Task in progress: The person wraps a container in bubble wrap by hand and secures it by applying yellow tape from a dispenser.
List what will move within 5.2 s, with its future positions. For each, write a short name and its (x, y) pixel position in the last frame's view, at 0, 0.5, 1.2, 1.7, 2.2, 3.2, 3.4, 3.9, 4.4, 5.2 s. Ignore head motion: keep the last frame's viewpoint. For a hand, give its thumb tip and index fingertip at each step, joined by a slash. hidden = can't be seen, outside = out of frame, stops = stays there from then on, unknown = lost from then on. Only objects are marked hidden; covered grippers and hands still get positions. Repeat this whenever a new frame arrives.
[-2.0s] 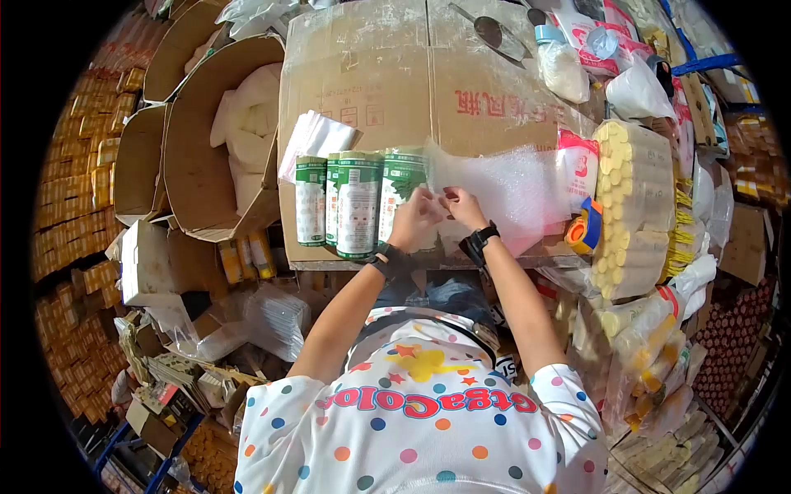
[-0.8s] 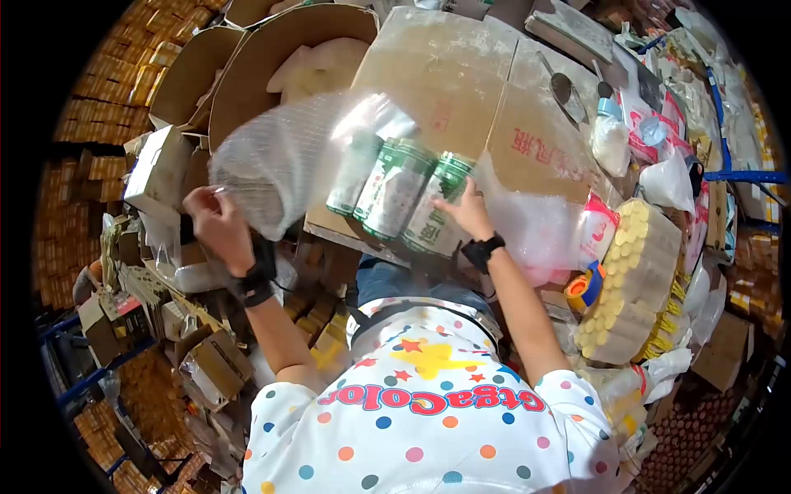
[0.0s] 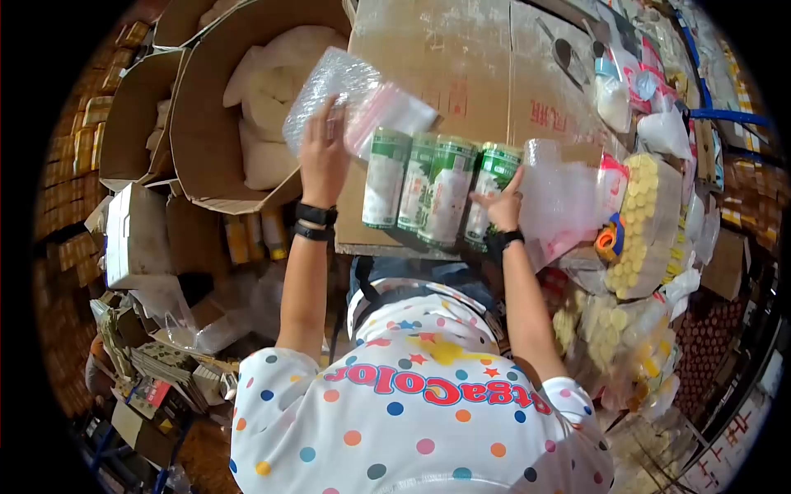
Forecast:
clear bubble wrap pouch: (329, 101) (361, 139) (371, 145) (376, 153) (386, 162) (393, 165) (392, 166) (414, 162) (396, 198) (415, 215)
green and white cylindrical container: (491, 193) (491, 197) (491, 197) (455, 249) (436, 253) (415, 251) (415, 250) (417, 243) (399, 224) (414, 213)
left hand: (335, 136)/(343, 105) (395, 190)/(412, 171) (393, 189)/(413, 167) (415, 188)/(426, 161) (421, 211)/(429, 194) (399, 225)/(382, 183) (401, 222)/(388, 186) (395, 205)/(393, 208) (378, 250)/(379, 248) (381, 166)/(384, 182)
right hand: (468, 199)/(523, 173) (483, 192)/(506, 181) (483, 189)/(507, 181) (468, 253)/(451, 227) (434, 254)/(428, 221) (441, 179)/(443, 178) (440, 184)/(444, 183) (452, 203)/(451, 202) (428, 246)/(431, 246) (461, 204)/(456, 193)

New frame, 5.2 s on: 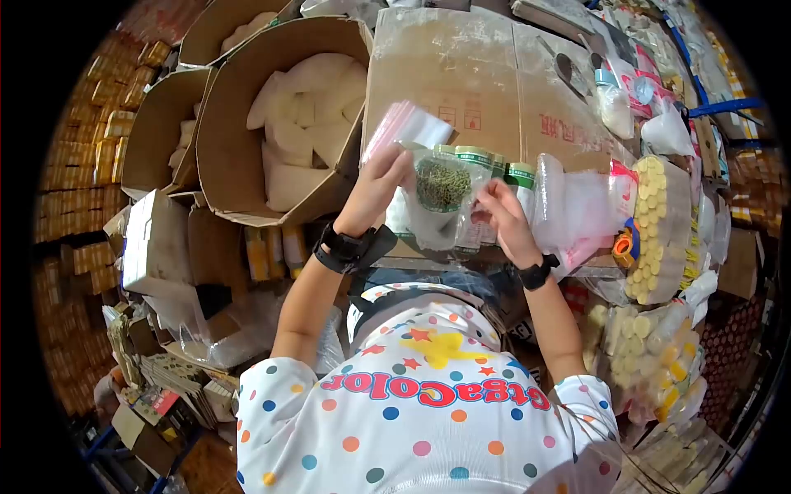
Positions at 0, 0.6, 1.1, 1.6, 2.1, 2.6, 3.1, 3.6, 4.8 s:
clear bubble wrap pouch: (441, 201) (450, 195) (460, 191) (453, 194) (506, 234) (591, 275) (597, 270) (596, 250) (621, 248)
green and white cylindrical container: (440, 198) (453, 192) (448, 190) (449, 193) (506, 230) (587, 270) (595, 268) (594, 247) (621, 247)
stack of clear zip bags: (408, 131) (408, 131) (408, 131) (408, 131) (408, 131) (408, 131) (416, 127) (414, 128) (518, 107)
left hand: (409, 152)/(412, 169) (396, 185)/(397, 204) (514, 178)/(514, 183) (385, 186)/(371, 177) (416, 200)/(393, 173) (375, 189)/(361, 185) (383, 154)/(371, 148) (386, 150)/(381, 151) (491, 122)/(500, 107)
right hand: (483, 190)/(478, 184) (503, 176)/(503, 184) (522, 202)/(534, 184) (518, 196)/(515, 199) (569, 255)/(566, 263) (660, 322)/(649, 316) (661, 308)/(655, 306) (655, 284)/(650, 285) (656, 273)/(652, 281)

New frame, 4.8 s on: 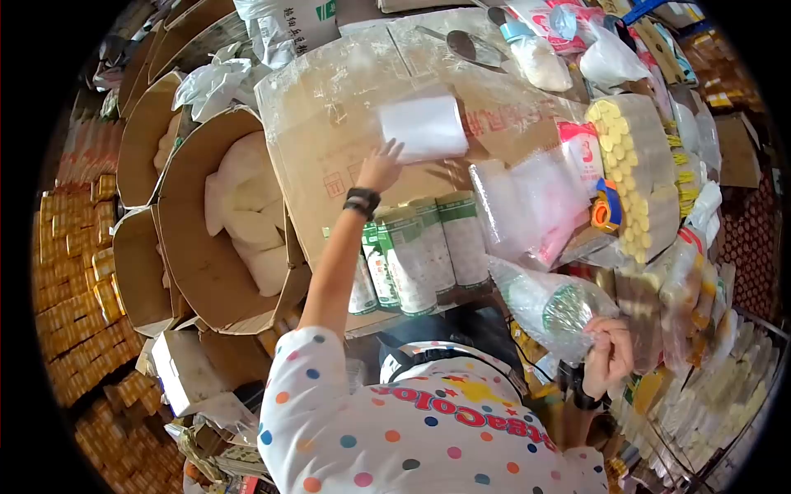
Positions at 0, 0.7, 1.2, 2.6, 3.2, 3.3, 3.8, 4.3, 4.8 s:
clear bubble wrap pouch: (554, 309) (496, 314) (456, 230) (473, 236) (473, 267) (474, 270) (567, 310) (603, 280) (539, 225)
green and white cylindrical container: (554, 308) (494, 318) (462, 244) (472, 247) (471, 274) (472, 274) (569, 310) (607, 281) (542, 226)
left hand: (398, 165)/(402, 143) (453, 355)/(483, 297) (467, 283)/(463, 266) (464, 254)/(428, 237) (466, 318)/(452, 307) (457, 319)/(450, 313) (509, 296)/(509, 295) (488, 253)/(484, 243) (483, 263)/(483, 256)
right hand: (602, 331)/(600, 336) (556, 269)/(555, 273) (473, 264)/(473, 238) (485, 225)/(485, 228) (493, 240)/(479, 240) (488, 235)/(485, 237) (618, 298)/(612, 298) (639, 282)/(635, 279) (597, 225)/(592, 225)

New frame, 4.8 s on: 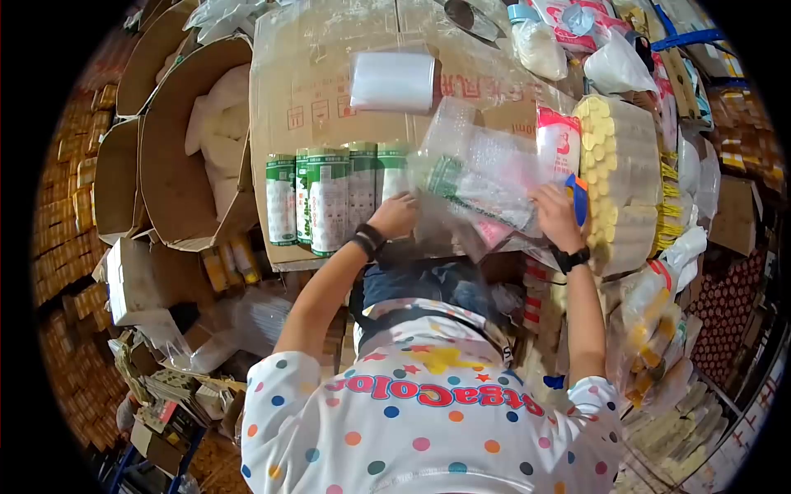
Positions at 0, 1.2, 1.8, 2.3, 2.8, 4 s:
clear bubble wrap pouch: (477, 191) (493, 206) (498, 180) (488, 176) (489, 175) (503, 170)
green and white cylindrical container: (480, 193) (494, 206) (502, 178) (490, 175) (491, 174) (503, 169)
left hand: (412, 220)/(415, 214) (441, 202)/(446, 183) (458, 202)/(468, 193) (455, 171)/(449, 168) (507, 204)/(517, 178) (484, 179)/(482, 153)
right hand: (540, 204)/(533, 202) (540, 201)/(539, 198) (529, 200)/(527, 199) (513, 175)/(519, 176) (514, 171)/(527, 176) (523, 186)/(537, 163)

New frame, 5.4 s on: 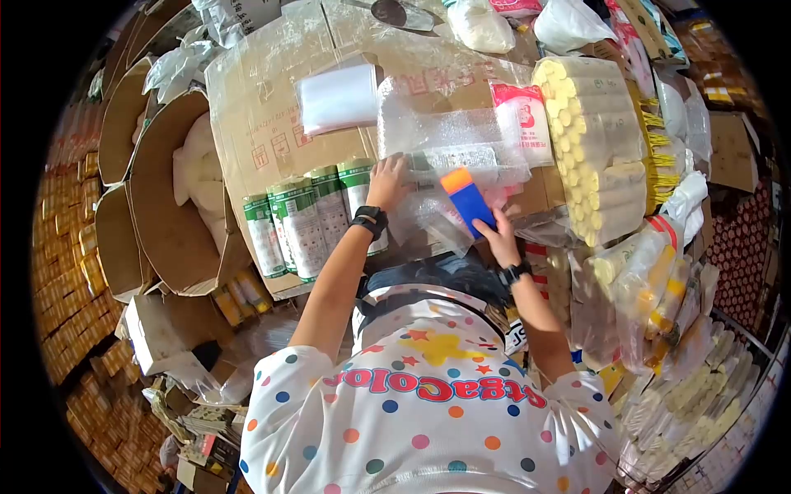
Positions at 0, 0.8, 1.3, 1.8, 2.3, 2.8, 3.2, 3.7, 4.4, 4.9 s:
clear bubble wrap pouch: (460, 164) (452, 166) (456, 163) (446, 165) (459, 169) (463, 178) (458, 185) (443, 190) (467, 181) (463, 187)
green and white cylindrical container: (454, 162) (447, 164) (456, 161) (446, 163) (462, 164) (467, 176) (461, 179) (437, 189) (463, 179) (459, 184)
blue and orange tape dispenser: (468, 203) (542, 190) (557, 177) stops
left hand: (412, 183)/(405, 156) (440, 181)/(443, 169) (418, 185)/(422, 171) (507, 189)/(507, 159) (501, 169)/(504, 165) (410, 185)/(412, 182) (409, 187)/(414, 178) (472, 174)/(471, 171) (423, 204)/(425, 195) (429, 208)/(436, 200)
right hand: (476, 219)/(483, 216) (540, 201)/(543, 201) (514, 175)/(500, 151) (513, 161)/(511, 142) (510, 193)/(505, 164) (499, 169)/(497, 162) (488, 186)/(479, 169) (509, 179)/(510, 169) (533, 174)/(525, 166) (504, 204)/(498, 170)

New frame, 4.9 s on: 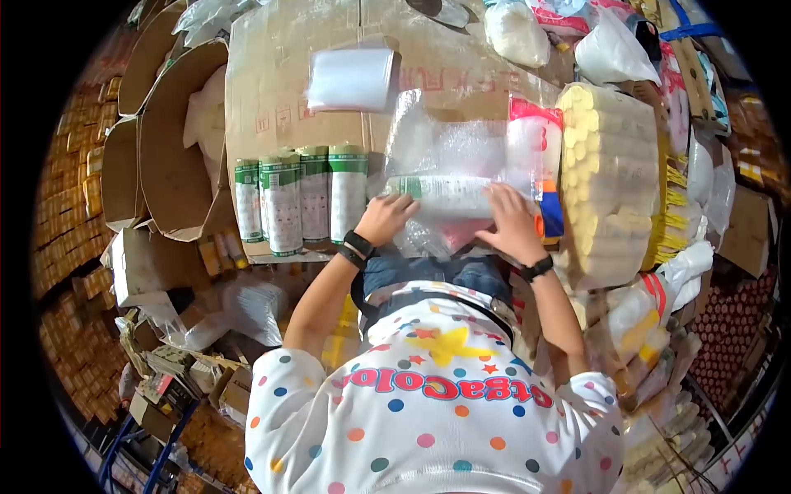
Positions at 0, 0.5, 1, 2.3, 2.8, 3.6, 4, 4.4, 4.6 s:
blue and orange tape dispenser: (550, 211) (550, 211) (549, 209) (418, 251) (416, 238) (399, 231) (402, 248) (400, 239) (402, 236)
left hand: (405, 212)/(413, 206) (403, 203)/(399, 204) (402, 194)/(402, 188) (397, 209)/(399, 204) (394, 189)/(396, 201) (403, 189)/(405, 188) (404, 179)/(406, 181) (406, 176)/(404, 174) (405, 173)/(405, 172)
right hand: (484, 227)/(485, 191) (458, 199)/(460, 198) (540, 222)/(559, 213) (434, 250)/(422, 244) (407, 260)/(436, 243) (392, 257)/(419, 239) (395, 275)/(421, 257) (393, 266)/(420, 246) (395, 263)/(423, 243)

